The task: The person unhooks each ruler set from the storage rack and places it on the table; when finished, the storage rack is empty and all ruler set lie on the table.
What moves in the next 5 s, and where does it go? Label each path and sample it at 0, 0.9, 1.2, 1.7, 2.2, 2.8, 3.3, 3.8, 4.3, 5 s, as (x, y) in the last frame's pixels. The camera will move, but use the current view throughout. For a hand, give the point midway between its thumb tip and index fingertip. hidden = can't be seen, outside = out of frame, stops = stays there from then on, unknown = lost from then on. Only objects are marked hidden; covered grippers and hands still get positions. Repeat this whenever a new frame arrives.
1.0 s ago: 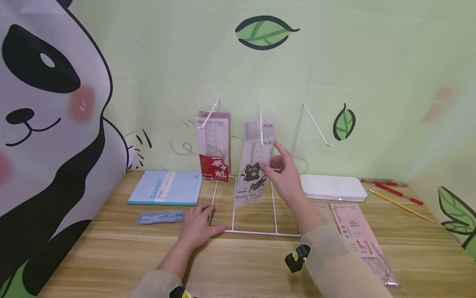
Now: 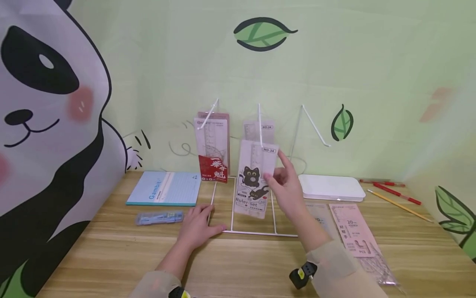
black cat ruler set packet: (256, 179) (264, 188) (268, 191) (273, 196) (278, 199) (281, 200) (287, 204) (300, 207) (316, 209) (350, 211)
right hand: (267, 160) (274, 167) (277, 169) (280, 171) (284, 171) (286, 172) (293, 175) (303, 179) (316, 180) (343, 181)

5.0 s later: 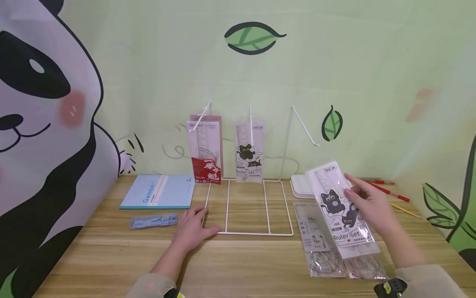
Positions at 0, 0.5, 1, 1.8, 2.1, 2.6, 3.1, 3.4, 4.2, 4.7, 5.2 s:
black cat ruler set packet: (341, 209) (359, 213) (375, 221) (389, 229) (390, 234) (388, 238) (387, 240) (387, 242) (384, 240) stops
right hand: (333, 180) (351, 183) (364, 188) (375, 197) (375, 200) (373, 205) (368, 216) (365, 221) (364, 221) (361, 222) (359, 221)

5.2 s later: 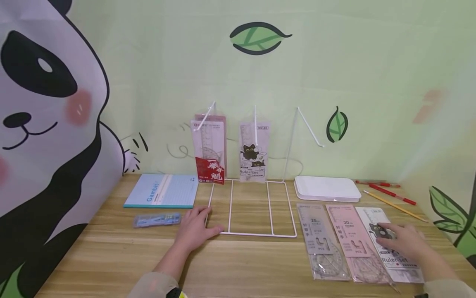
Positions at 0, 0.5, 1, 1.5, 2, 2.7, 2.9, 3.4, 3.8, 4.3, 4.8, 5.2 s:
black cat ruler set packet: (254, 152) (254, 152) (254, 152) (254, 152) (254, 152) (254, 152) (254, 152) (254, 152) (254, 152) (254, 153) (251, 161) (250, 167)
right hand: (364, 223) (347, 207) (319, 194) (296, 181) (279, 167) (270, 145) (269, 143) (263, 138) (262, 140) (260, 141) (263, 143) (262, 147)

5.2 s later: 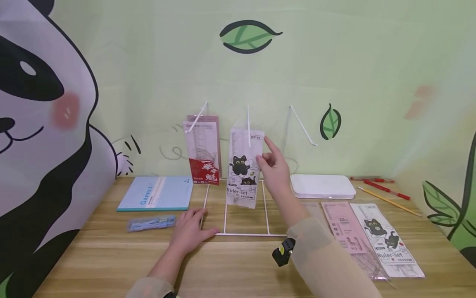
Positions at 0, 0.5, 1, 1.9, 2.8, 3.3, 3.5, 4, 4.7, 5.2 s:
black cat ruler set packet: (245, 167) (249, 177) (253, 185) (264, 191) (268, 191) (279, 196) (288, 201) (309, 209) (345, 210) (361, 213)
right hand: (256, 147) (260, 153) (263, 160) (270, 163) (274, 162) (283, 167) (290, 171) (306, 177) (333, 177) (351, 180)

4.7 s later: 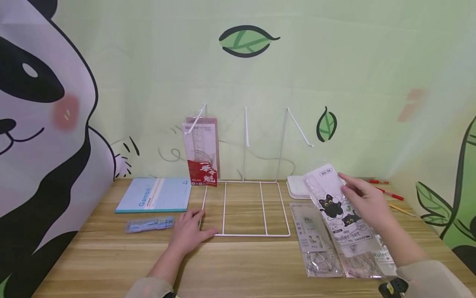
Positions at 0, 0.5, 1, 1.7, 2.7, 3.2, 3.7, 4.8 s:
black cat ruler set packet: (341, 210) (356, 212) (385, 219) (416, 234) (419, 244) (417, 247) (422, 251) hidden
right hand: (329, 178) (346, 181) (370, 186) (395, 200) (401, 215) (404, 222) (394, 227) unknown

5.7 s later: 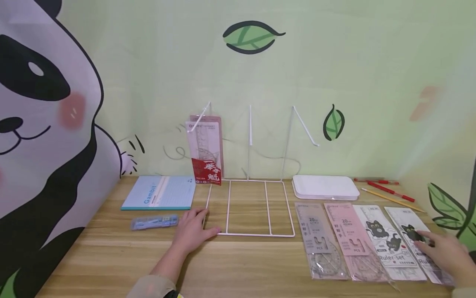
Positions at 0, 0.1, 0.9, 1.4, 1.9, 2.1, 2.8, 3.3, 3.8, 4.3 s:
right hand: (401, 232) (401, 231) (396, 219) (367, 199) (318, 183) (303, 180) (258, 170) (239, 164) (230, 152) (221, 147)

